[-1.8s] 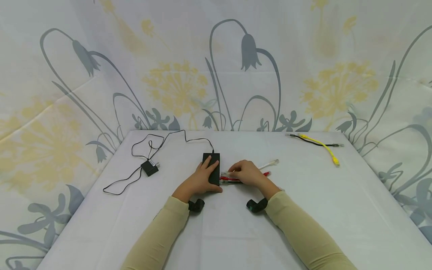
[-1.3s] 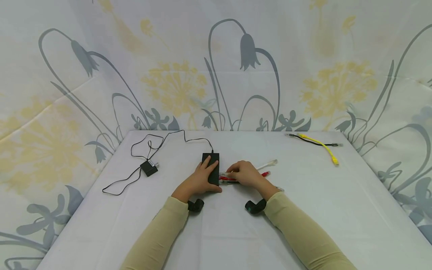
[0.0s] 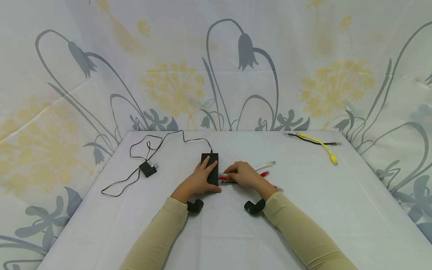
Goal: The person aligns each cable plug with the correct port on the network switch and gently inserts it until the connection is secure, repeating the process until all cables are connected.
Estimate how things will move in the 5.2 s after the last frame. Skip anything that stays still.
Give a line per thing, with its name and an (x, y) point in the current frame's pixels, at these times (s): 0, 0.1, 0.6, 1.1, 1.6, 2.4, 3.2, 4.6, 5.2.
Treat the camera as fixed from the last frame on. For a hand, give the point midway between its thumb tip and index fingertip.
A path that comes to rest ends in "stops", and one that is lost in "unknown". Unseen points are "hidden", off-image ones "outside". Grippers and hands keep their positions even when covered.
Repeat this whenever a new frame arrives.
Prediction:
white ethernet cable: (256, 170) (256, 170) (253, 170) (253, 169) (252, 169) (262, 174) (259, 180) stops
right hand: (227, 173) (227, 173) (227, 173) (227, 173) (226, 173) (226, 174) (234, 173) (265, 154) (286, 147)

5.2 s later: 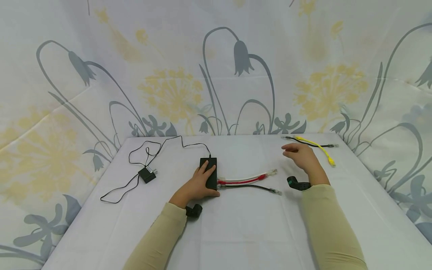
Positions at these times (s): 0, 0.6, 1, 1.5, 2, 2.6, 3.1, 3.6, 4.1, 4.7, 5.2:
yellow ethernet cable: (319, 146) (319, 146) (319, 146) (319, 146) (318, 146) (318, 146) (319, 146) (323, 144) (327, 140) (322, 130) (328, 158)
right hand: (284, 150) (305, 149) (318, 148) (325, 153) (325, 157) (324, 161) (332, 152) (342, 144) (345, 135) (321, 127) (303, 131)

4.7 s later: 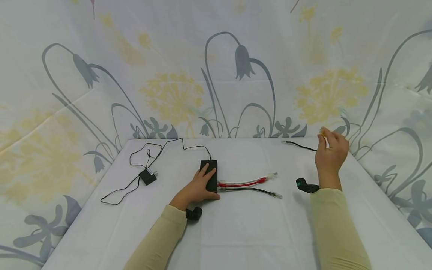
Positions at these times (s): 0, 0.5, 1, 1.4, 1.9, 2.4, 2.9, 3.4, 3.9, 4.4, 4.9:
yellow ethernet cable: (322, 133) (328, 161) (320, 160) (305, 148) (298, 156) (302, 163) (295, 164) (288, 164) (280, 162) (272, 162) (266, 163)
right hand: (322, 130) (304, 135) (295, 140) (280, 145) (271, 150) (273, 146) (266, 149) (259, 151) (254, 152) (246, 152) (240, 155)

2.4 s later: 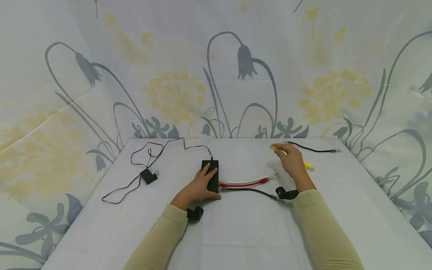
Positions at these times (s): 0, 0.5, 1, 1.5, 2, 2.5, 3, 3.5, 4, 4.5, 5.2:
yellow ethernet cable: (304, 164) (297, 164) (290, 165) (282, 163) (273, 163) (268, 163) (263, 163) (258, 163) (256, 164) (257, 167) (257, 172)
right hand: (275, 147) (268, 150) (261, 152) (255, 153) (248, 152) (242, 155) (237, 159) (233, 163) (232, 166) (232, 168) (229, 170)

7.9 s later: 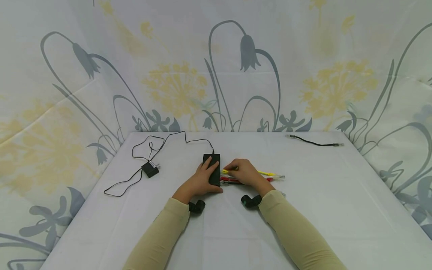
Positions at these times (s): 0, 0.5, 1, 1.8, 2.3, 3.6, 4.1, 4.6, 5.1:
yellow ethernet cable: (259, 172) (259, 172) (258, 173) (258, 173) (259, 173) (249, 168) stops
right hand: (227, 170) (227, 170) (227, 171) (226, 171) (227, 170) (239, 169) (246, 165) (251, 157) (264, 150)

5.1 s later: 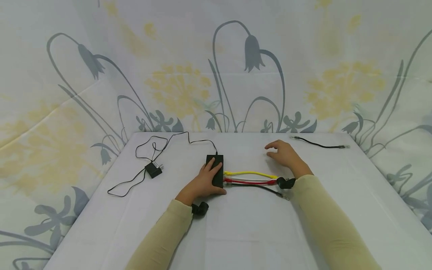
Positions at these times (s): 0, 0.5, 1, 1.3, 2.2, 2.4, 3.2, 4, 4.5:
black ethernet cable: (319, 145) (319, 145) (319, 145) (319, 145) (322, 152) (322, 152) (318, 155) (312, 157) (314, 157)
right hand: (268, 151) (279, 143) (289, 139) (294, 139) (296, 143) (294, 145) (284, 150) (277, 155) (276, 156)

